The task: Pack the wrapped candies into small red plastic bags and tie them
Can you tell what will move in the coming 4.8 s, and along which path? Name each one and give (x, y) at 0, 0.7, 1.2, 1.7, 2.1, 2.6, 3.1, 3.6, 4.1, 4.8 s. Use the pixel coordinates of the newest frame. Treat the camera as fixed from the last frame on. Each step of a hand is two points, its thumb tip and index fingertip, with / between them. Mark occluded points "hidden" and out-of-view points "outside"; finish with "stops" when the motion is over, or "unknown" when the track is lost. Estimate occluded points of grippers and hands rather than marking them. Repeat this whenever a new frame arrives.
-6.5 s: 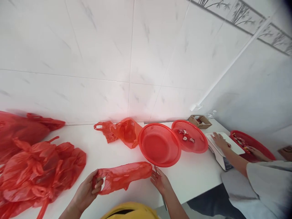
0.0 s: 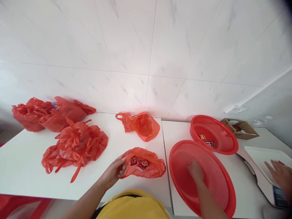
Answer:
small red plastic bag: (142, 164) (141, 162) (138, 159) (140, 155) (135, 154) (132, 157) (131, 168) (132, 170) (134, 169) (137, 170)
handful of red and white wrapped candies: (139, 163) (135, 165) (132, 162) (134, 156) (130, 158) (129, 159) hidden hidden hidden hidden
left hand: (126, 158)/(125, 163) (126, 155)/(130, 151) (117, 147)/(119, 148) (129, 146)/(132, 138) (117, 145)/(120, 137) (106, 150)/(114, 142) (112, 150)/(121, 141) (132, 157)/(134, 150) (132, 154)/(133, 155) (129, 160)/(129, 160)

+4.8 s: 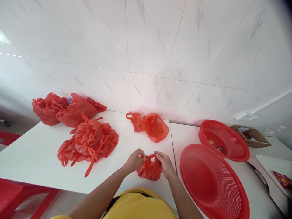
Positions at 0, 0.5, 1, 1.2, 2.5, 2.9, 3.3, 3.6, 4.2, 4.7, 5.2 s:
small red plastic bag: (150, 168) (149, 170) (132, 160) (110, 136) (95, 131) stops
small red plastic bag: (136, 121) (136, 121) (136, 121) (136, 121) (136, 121) (134, 141) (138, 164) (137, 171) (148, 157) (148, 163) (143, 162)
left hand: (143, 158)/(144, 158) (136, 164)/(137, 155) (121, 158)/(128, 154) (99, 141)/(104, 135) (138, 135)/(139, 128) (133, 155)/(133, 152) (138, 166)/(135, 160) (141, 170)/(140, 165) (129, 145)/(128, 149) (141, 183)/(142, 181) (149, 166)/(147, 152)

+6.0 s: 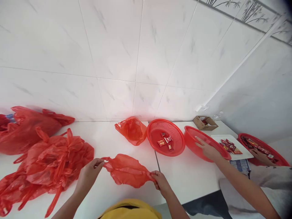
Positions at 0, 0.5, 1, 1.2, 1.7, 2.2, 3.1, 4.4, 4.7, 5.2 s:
small red plastic bag: (128, 170) (119, 178) (122, 166) (123, 163) (130, 170) (127, 171) (125, 173) (121, 163) (126, 158) (138, 159)
round red plastic basket: (166, 137) (166, 137) (177, 165) (179, 169) stops
handful of red wrapped candies: (167, 141) (167, 141) (167, 141) (167, 145) (166, 156) (165, 167) (166, 162) (127, 163) (135, 158) (137, 160)
red and gold wrapped candy: (162, 143) (162, 143) (162, 143) (162, 143) (162, 143) (162, 171) (170, 182) stops
left hand: (105, 162)/(104, 163) (112, 166)/(117, 157) (120, 161)/(121, 153) (123, 159)/(123, 151) (123, 164)/(122, 156) (122, 166)/(122, 158) (123, 167)/(124, 158) (108, 155)/(104, 147) (110, 159)/(108, 155) (122, 162)/(122, 159)
right hand: (151, 174)/(151, 175) (165, 159)/(164, 153) (172, 173)/(172, 168) unknown

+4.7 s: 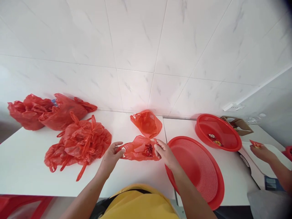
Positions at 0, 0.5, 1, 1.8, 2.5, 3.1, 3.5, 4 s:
small red plastic bag: (139, 149) (151, 153) (151, 154) (146, 153) (142, 157) stops
handful of red wrapped candies: (148, 150) (150, 153) (150, 154) (146, 154) (145, 156) (141, 157) stops
red and gold wrapped candy: (182, 181) (182, 181) (180, 164) (134, 154) (132, 154) stops
left hand: (125, 148)/(123, 144) (136, 153)/(135, 150) (136, 155)/(137, 150) (133, 154)/(134, 147) (125, 152)/(127, 146) (117, 153)/(120, 145) (114, 154)/(119, 145) (115, 154)/(120, 146)
right hand: (155, 144)/(151, 141) (183, 168)/(186, 168) (181, 166)/(181, 165) (166, 151)/(171, 145) (158, 147)/(155, 141) (157, 153)/(154, 149) (159, 152)/(160, 144) (157, 153)/(159, 144)

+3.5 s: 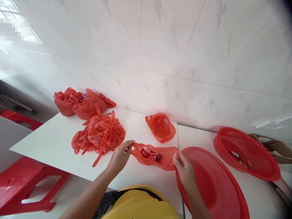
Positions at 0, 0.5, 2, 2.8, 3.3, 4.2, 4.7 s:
small red plastic bag: (154, 157) (154, 157) (154, 157) (153, 152) (157, 159) (153, 170) (153, 170)
left hand: (130, 149)/(135, 142) (131, 149)/(136, 143) (130, 150)/(136, 143) (130, 150)/(136, 142) (138, 148)/(146, 151) (151, 160)/(155, 163) (149, 159)/(150, 161)
right hand: (174, 157)/(175, 149) (172, 158)/(173, 149) (174, 159)/(173, 152) (170, 152)/(170, 142) (179, 148)/(176, 155) (159, 149)/(153, 158) (156, 161)/(155, 156)

